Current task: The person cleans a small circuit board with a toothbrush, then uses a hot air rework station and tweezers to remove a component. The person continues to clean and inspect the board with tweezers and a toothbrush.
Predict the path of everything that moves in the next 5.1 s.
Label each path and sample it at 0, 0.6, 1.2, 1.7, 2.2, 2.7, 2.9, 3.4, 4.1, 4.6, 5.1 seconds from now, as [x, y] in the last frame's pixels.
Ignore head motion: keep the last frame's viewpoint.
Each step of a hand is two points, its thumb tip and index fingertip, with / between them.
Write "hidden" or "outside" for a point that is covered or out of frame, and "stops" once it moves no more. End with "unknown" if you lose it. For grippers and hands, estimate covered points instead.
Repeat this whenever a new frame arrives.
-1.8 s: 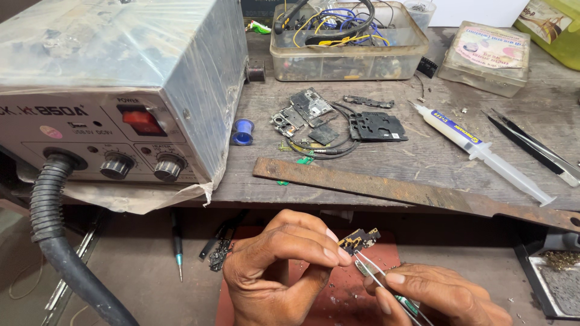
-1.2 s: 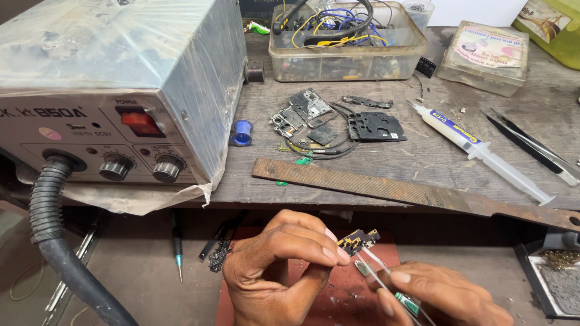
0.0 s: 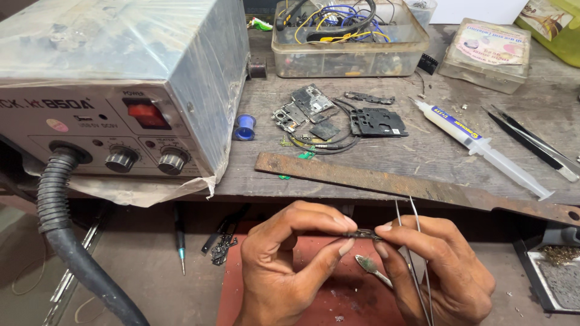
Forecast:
silver metal tweezers: [417, 263] [420, 257] [421, 257] [424, 258] [428, 258] [427, 254] [435, 254] [435, 255] [423, 253] [428, 252] [429, 253]
small black and gold circuit board: [362, 235] [372, 227] [372, 228] [371, 224] [372, 225] [371, 224] [368, 222] [363, 219] [364, 220] [347, 211] [318, 195]
left hand: [347, 244]/[342, 227] [360, 245]/[359, 218] [359, 244]/[355, 218] [358, 240]/[350, 218] [356, 242]/[352, 223] [355, 239]/[350, 217] [353, 238]/[349, 217] [350, 235]/[345, 215] [352, 235]/[348, 218] [335, 224]/[328, 204] [302, 210]/[299, 188]
right hand: [376, 236]/[390, 224] [388, 227]/[396, 207] [391, 226]/[398, 203] [393, 224]/[401, 205] [395, 223]/[406, 202] [396, 222]/[408, 201] [400, 219]/[413, 199] [404, 219]/[412, 200] [390, 222]/[399, 198] [395, 224]/[399, 202] [397, 219]/[399, 201]

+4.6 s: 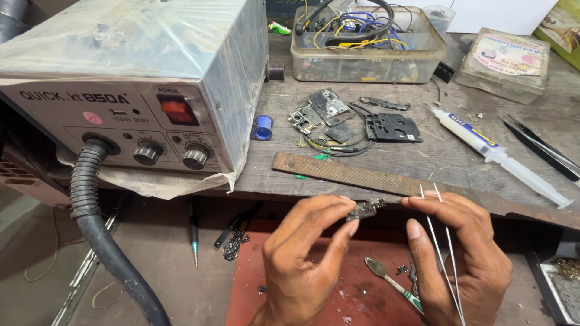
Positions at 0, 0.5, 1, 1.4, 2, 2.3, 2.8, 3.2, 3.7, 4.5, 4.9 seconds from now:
silver metal tweezers: [444, 254] [445, 255] [439, 259] [447, 261] [450, 264] [448, 271] [434, 289] [397, 294] [359, 315] [351, 315] [360, 313]
small black and gold circuit board: [365, 209] [337, 193] [368, 212] [386, 223] [393, 235] [391, 248] [357, 271] [328, 277] [301, 285] [295, 281] [295, 281]
left hand: [352, 222]/[347, 202] [321, 206]/[320, 184] [353, 227]/[353, 204] [369, 239]/[369, 216] [379, 251]/[378, 229] [378, 265]/[378, 240] [341, 284]/[343, 262] [315, 293]/[316, 271] [296, 304]/[294, 284] [239, 269]/[228, 232] [234, 264]/[224, 229]
right hand: [411, 225]/[417, 203] [413, 220]/[417, 202] [405, 226]/[413, 206] [414, 222]/[425, 209] [415, 223]/[428, 212] [417, 231]/[422, 223] [393, 248]/[391, 251] [351, 271]/[348, 253] [332, 311]/[327, 281] [326, 319]/[326, 282] [329, 310]/[336, 285]

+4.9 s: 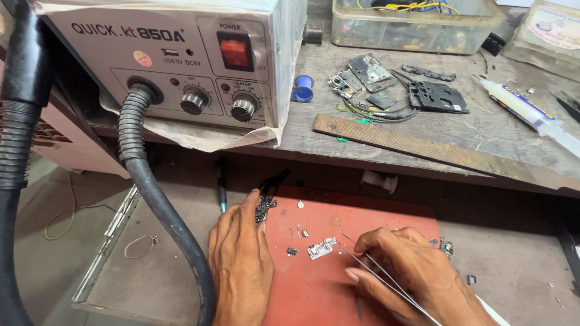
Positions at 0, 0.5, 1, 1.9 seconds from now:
silver metal tweezers: [388, 281] [383, 274] [386, 262] [404, 251]
small dark circuit board: [265, 208] [266, 213] [313, 229] [352, 248]
left hand: [262, 228]/[253, 191] [265, 229]/[248, 194] [308, 245]/[268, 199] [342, 265]/[289, 207]
right hand: [356, 276]/[363, 253] [355, 274]/[358, 247] [366, 262]/[360, 232] [377, 247]/[366, 252]

